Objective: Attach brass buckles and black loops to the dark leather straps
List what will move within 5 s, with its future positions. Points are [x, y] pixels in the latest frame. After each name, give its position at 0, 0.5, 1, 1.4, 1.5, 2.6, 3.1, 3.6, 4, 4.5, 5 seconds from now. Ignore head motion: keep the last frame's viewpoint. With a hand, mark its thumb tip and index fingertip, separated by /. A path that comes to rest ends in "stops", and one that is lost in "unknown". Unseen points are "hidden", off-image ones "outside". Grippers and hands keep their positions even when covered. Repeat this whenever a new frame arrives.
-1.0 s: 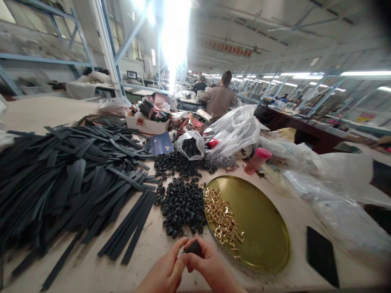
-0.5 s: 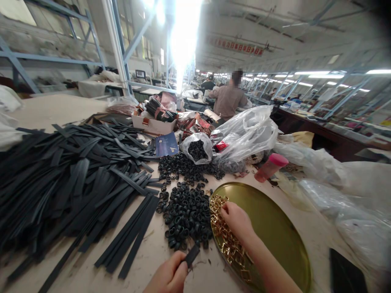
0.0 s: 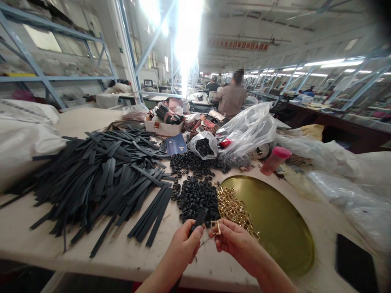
dark leather strap: [199, 221] [195, 232] [192, 234] [201, 246] [201, 247] [200, 254] [204, 260] [204, 262] [206, 263] [207, 270] [192, 259]
brass buckle: [215, 228] [205, 239] [205, 243] [206, 238] [206, 240] hidden [203, 267] [199, 268] [198, 266] [201, 272] hidden
left hand: [203, 226]/[203, 233] [200, 236]/[200, 242] [195, 239]/[195, 244] [201, 252]/[206, 254] [201, 252]/[207, 251] [206, 254]/[205, 263] [203, 264]/[202, 276] [201, 268]/[202, 283] [202, 269]/[201, 285] [204, 279]/[201, 292] [193, 263]/[194, 256]
right hand: [217, 225]/[214, 231] [205, 238]/[202, 240] [201, 248]/[201, 236] [209, 234]/[204, 232] [208, 237]/[203, 234] [205, 247]/[198, 246] [210, 250]/[204, 259] [209, 254]/[208, 265] [205, 269]/[208, 266] [205, 272]/[209, 270] [198, 243]/[194, 254]

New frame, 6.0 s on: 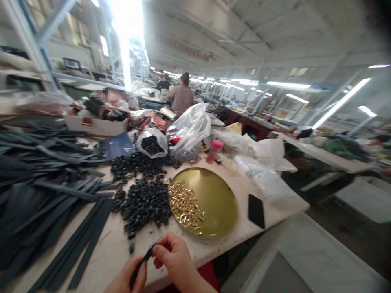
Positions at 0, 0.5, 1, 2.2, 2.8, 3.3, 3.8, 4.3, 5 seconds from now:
dark leather strap: [143, 261] [153, 251] [162, 242] [150, 286] [150, 271] [141, 260] [125, 263] stops
dark leather strap: hidden hidden hidden hidden hidden hidden [134, 279] outside [122, 276]
brass buckle: hidden hidden hidden [169, 266] [165, 258] hidden hidden hidden [166, 246]
small black loop: [131, 248] [131, 248] [131, 248] [131, 248] [131, 248] [131, 248] [131, 248] [125, 257] [136, 256]

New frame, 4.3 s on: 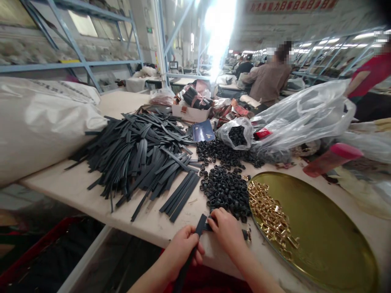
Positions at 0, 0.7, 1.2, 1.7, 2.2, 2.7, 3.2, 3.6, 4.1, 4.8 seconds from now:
dark leather strap: [192, 247] [215, 237] [230, 230] [234, 228] [240, 225] [242, 242] [237, 243] [238, 237] [239, 240] [227, 242]
brass buckle: hidden hidden hidden hidden [248, 223] [241, 240] [232, 240] [229, 240] [231, 241] hidden
small black loop: [208, 221] [225, 230] hidden hidden hidden hidden hidden hidden hidden hidden
left hand: [199, 237]/[201, 237] [217, 238]/[220, 250] [232, 236]/[230, 243] [231, 229]/[231, 241] [238, 226]/[237, 238] [250, 250]/[244, 252] [239, 248]/[237, 257] [235, 244]/[233, 254] [235, 248]/[232, 253] [225, 244]/[219, 240]
right hand: [210, 218]/[211, 221] [225, 231]/[225, 228] [244, 230]/[240, 234] [268, 206]/[267, 210] [249, 218]/[251, 227] [246, 236]/[242, 240] [244, 233]/[240, 246] [235, 247]/[233, 244] [235, 251]/[233, 240] [223, 247]/[223, 250]

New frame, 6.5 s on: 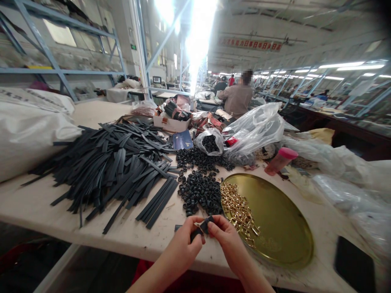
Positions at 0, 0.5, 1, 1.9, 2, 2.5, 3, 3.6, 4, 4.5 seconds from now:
dark leather strap: [202, 228] [195, 221] [206, 230] [207, 282] [206, 282] [204, 266] [206, 250] [207, 237] [204, 234] [193, 233]
brass buckle: [199, 228] [201, 229] [219, 232] [219, 270] [217, 272] [217, 264] [219, 258] [221, 249] [218, 242] [219, 241]
left hand: [201, 233]/[204, 223] [198, 229]/[197, 223] [206, 242]/[205, 239] [204, 285]/[218, 266] [204, 284]/[217, 267] [209, 269]/[211, 258] [207, 258]/[206, 271] [206, 247]/[205, 260] [205, 241]/[203, 245] [164, 206]/[162, 207]
right hand: [207, 224]/[207, 224] [203, 224]/[197, 227] [212, 226]/[216, 231] [209, 266]/[206, 271] [208, 268]/[205, 273] [207, 260]/[207, 269] [210, 248]/[207, 255] [212, 241]/[206, 242] [210, 239]/[210, 240] [220, 240]/[222, 233]

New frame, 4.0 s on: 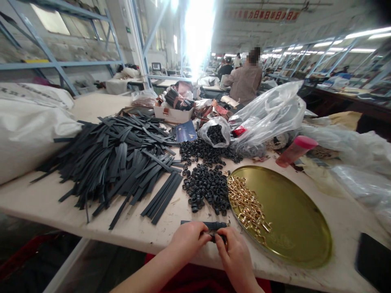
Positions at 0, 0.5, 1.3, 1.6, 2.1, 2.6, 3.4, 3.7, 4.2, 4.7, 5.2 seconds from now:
dark leather strap: [211, 236] [199, 236] stops
dark leather strap: hidden [173, 195] [189, 238] [188, 239] [179, 226] [175, 208] [192, 254] [212, 227] [209, 217] [216, 223] [209, 231]
brass buckle: hidden hidden hidden hidden hidden hidden hidden hidden hidden [228, 228] [220, 242]
small black loop: hidden hidden hidden hidden [213, 207] [211, 231] [222, 220] hidden hidden hidden hidden
left hand: [212, 238]/[210, 242] [167, 203]/[166, 203] [196, 233]/[200, 226] [195, 229]/[201, 224] [181, 206]/[179, 196] [189, 213]/[192, 209] [203, 233]/[212, 227] [210, 231]/[207, 217] [210, 220]/[208, 230] [222, 231]/[219, 233] [214, 242]/[214, 246]
right hand: [217, 237]/[217, 237] [227, 238]/[229, 230] [214, 202]/[213, 205] [213, 199]/[212, 201] [213, 203]/[212, 202] [212, 232]/[209, 221] [226, 218]/[219, 212] [211, 232]/[208, 218] [235, 201]/[232, 204] [230, 230]/[222, 229] [216, 257]/[211, 225]

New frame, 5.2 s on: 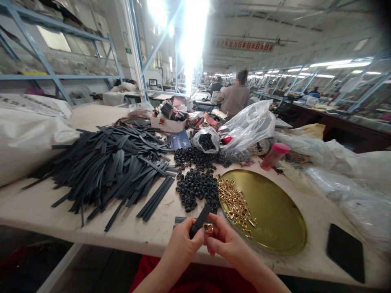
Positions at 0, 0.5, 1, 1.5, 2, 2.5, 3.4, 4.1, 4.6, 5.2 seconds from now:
dark leather strap: [200, 221] [198, 229] [200, 224] [205, 228] [207, 243] [200, 229] [203, 225] [201, 239] [200, 241] [200, 234]
brass buckle: [208, 228] [206, 221] [199, 223] [202, 230] [201, 244] hidden hidden [199, 240] [202, 234] [213, 226]
left hand: [204, 230]/[204, 234] [197, 234]/[199, 243] [199, 231]/[201, 235] [203, 232]/[202, 239] [203, 250]/[201, 260] [199, 234]/[202, 232] [205, 226]/[208, 235] [203, 242]/[201, 231] [198, 236]/[196, 238] [201, 239]/[204, 234]
right hand: [205, 239]/[202, 216] [207, 220]/[206, 217] [198, 224]/[197, 226] [207, 222]/[206, 232] [205, 242]/[208, 248] [211, 214]/[207, 219] [210, 219]/[211, 224] [217, 230]/[207, 241] [203, 234]/[203, 238] [205, 225]/[209, 222]

